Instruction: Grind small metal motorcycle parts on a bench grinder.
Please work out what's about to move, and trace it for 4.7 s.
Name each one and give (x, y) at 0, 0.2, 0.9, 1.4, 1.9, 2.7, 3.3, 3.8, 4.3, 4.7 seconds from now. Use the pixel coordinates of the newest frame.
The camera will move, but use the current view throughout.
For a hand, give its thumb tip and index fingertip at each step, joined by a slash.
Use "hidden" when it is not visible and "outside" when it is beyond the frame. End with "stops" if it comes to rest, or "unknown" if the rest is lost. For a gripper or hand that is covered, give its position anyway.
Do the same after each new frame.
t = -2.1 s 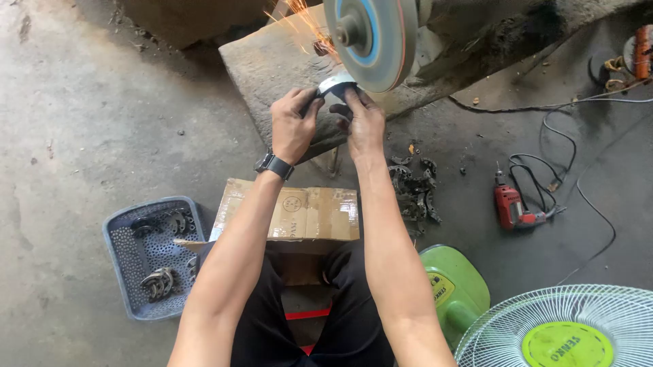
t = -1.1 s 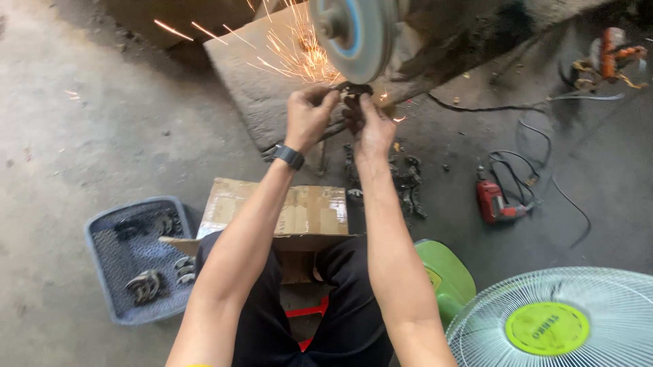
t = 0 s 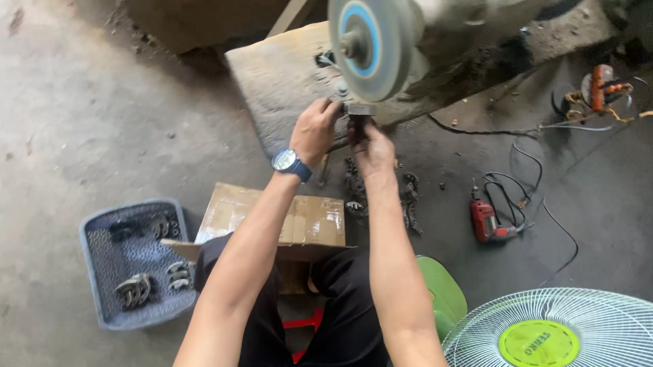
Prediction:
curved metal brake shoe with shiny rim: (358, 109) (361, 108) (345, 110) (309, 174) (299, 230) (81, 253) (144, 285) (128, 249) (111, 245) (111, 245)
left hand: (333, 114)/(342, 103) (336, 114)/(346, 100) (324, 125)/(329, 111) (305, 211)/(306, 194) (296, 271)/(296, 256) (109, 282)/(99, 270) (155, 289)/(147, 290) (142, 247)/(137, 250) (137, 245)/(134, 244) (137, 221)/(141, 211)
right hand: (368, 119)/(364, 112) (370, 119)/(367, 110) (355, 113)/(349, 108) (319, 165)/(309, 166) (311, 217)/(302, 217) (205, 248)/(200, 241) (52, 286)/(46, 277) (115, 257)/(114, 241) (134, 235)/(139, 224) (151, 215)/(162, 213)

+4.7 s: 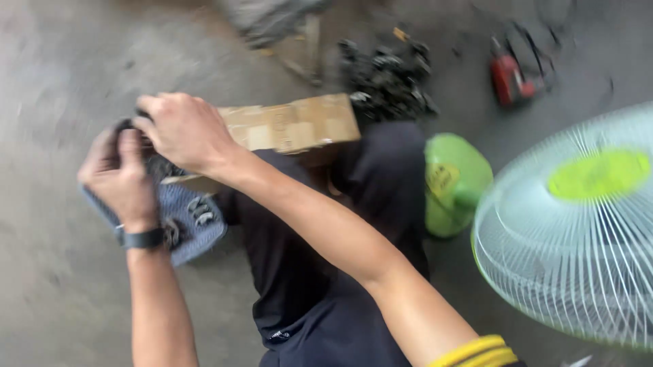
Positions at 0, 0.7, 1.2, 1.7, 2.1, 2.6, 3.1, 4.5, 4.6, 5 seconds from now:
curved brake shoe with tan lining: hidden hidden (365, 108) (407, 63) outside outside outside outside outside outside
left hand: (128, 134)/(127, 121) (409, 76)/(408, 61) (385, 63)/(381, 51) (375, 72)/(370, 61) (379, 42)/(372, 15) outside outside outside outside outside
right hand: (138, 117)/(151, 115) (405, 91)/(404, 91) (362, 112)/(362, 115) (420, 63)/(408, 58) outside outside outside outside outside outside

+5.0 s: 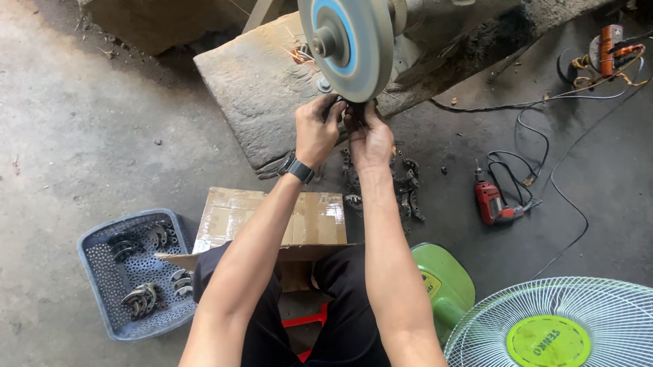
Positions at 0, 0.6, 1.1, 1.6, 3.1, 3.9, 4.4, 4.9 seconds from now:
curved brake shoe with tan lining: (353, 103) (347, 105) (345, 103) (347, 103) (337, 100) (332, 102) stops
left hand: (341, 104)/(340, 97) (337, 109)/(334, 98) (335, 110)/(331, 102) (337, 109)/(333, 99) (325, 113)/(323, 103) (321, 121)/(320, 112) (319, 116)/(316, 106) (317, 119)/(314, 107)
right hand: (373, 102)/(363, 97) (366, 99)/(358, 95) (366, 100)/(359, 94) (369, 98)/(361, 94) (357, 101)/(353, 94) (352, 99)/(348, 93) (348, 99)/(347, 93) (345, 102)/(339, 98)

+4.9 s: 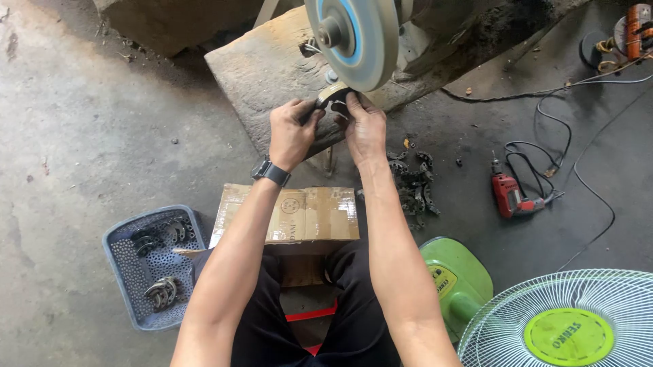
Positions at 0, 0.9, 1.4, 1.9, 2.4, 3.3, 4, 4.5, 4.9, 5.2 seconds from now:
curved brake shoe with tan lining: (334, 93) (325, 90) (336, 92) (341, 95) (360, 95) (347, 95) (355, 94) (335, 98) (375, 94) (340, 95)
left hand: (322, 112)/(318, 100) (310, 112)/(308, 101) (328, 109)/(323, 99) (322, 105)/(317, 95) (344, 98)/(339, 89) (332, 106)/(330, 94) (344, 99)/(339, 87) (316, 111)/(313, 98) (355, 94)/(356, 95) (331, 111)/(330, 110)
right hand: (350, 94)/(344, 90) (339, 93)/(331, 90) (356, 89)/(354, 82) (353, 99)/(345, 95) (376, 93)/(367, 88) (365, 96)/(358, 93) (375, 88)/(368, 84) (349, 103)/(341, 99) (386, 102)/(376, 101) (360, 92)/(354, 90)

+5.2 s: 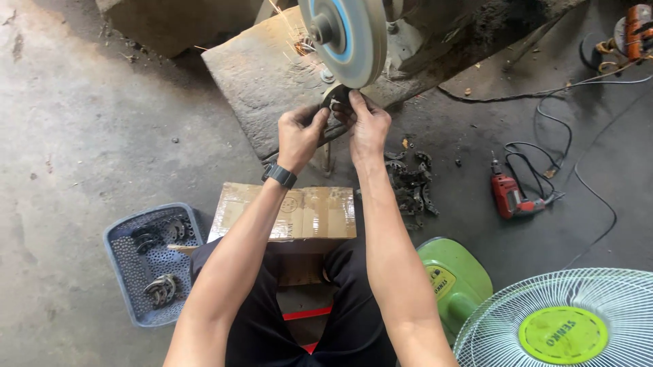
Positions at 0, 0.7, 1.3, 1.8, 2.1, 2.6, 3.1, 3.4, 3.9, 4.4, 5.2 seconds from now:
curved brake shoe with tan lining: (336, 95) (338, 95) (328, 93) (289, 123) (77, 262) (129, 315) (152, 292) (148, 301) stops
left hand: (326, 110)/(326, 109) (310, 105)/(318, 91) (307, 108)/(311, 93) (287, 149)/(279, 130) (119, 271)/(124, 255) (153, 308)/(150, 312) (173, 288)/(166, 291) (161, 294)/(155, 295) (158, 239)/(162, 235) (400, 221)/(402, 208) (387, 203)/(387, 191)
right hand: (355, 92)/(349, 90) (354, 101)/(345, 95) (349, 95)/(348, 88) (308, 112)/(300, 113) (166, 216)/(161, 210) (67, 337)/(61, 328) (64, 317)/(56, 305) (75, 310)/(66, 296) (161, 233)/(161, 224) (427, 211)/(425, 209) (421, 191)/(421, 190)

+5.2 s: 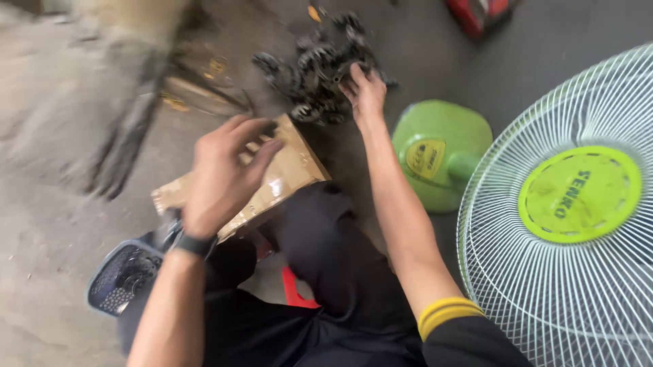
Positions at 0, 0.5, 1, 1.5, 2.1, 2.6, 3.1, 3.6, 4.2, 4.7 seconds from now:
dark curved metal brake shoe: (359, 69) (118, 64) (70, 52) (55, 52) (54, 56) (66, 53) (58, 56) (54, 56) (39, 67) (48, 57)
left hand: (280, 142)/(273, 124) (115, 113)/(93, 85) (34, 92)/(26, 83) (11, 80)/outside (23, 77)/(3, 66) (41, 78)/(29, 67) (37, 80)/(17, 66) (49, 81)/(26, 69) (49, 97)/(22, 85) (37, 84)/(19, 66)
right hand: (355, 67)/(355, 65) (142, 60)/(127, 43) (116, 41)/(109, 29) (96, 37)/(90, 19) (86, 27)/(79, 10) (95, 16)/(78, 1) (82, 19)/(68, 0) (68, 17)/outside (44, 34)/(36, 20) (67, 15)/(58, 6)

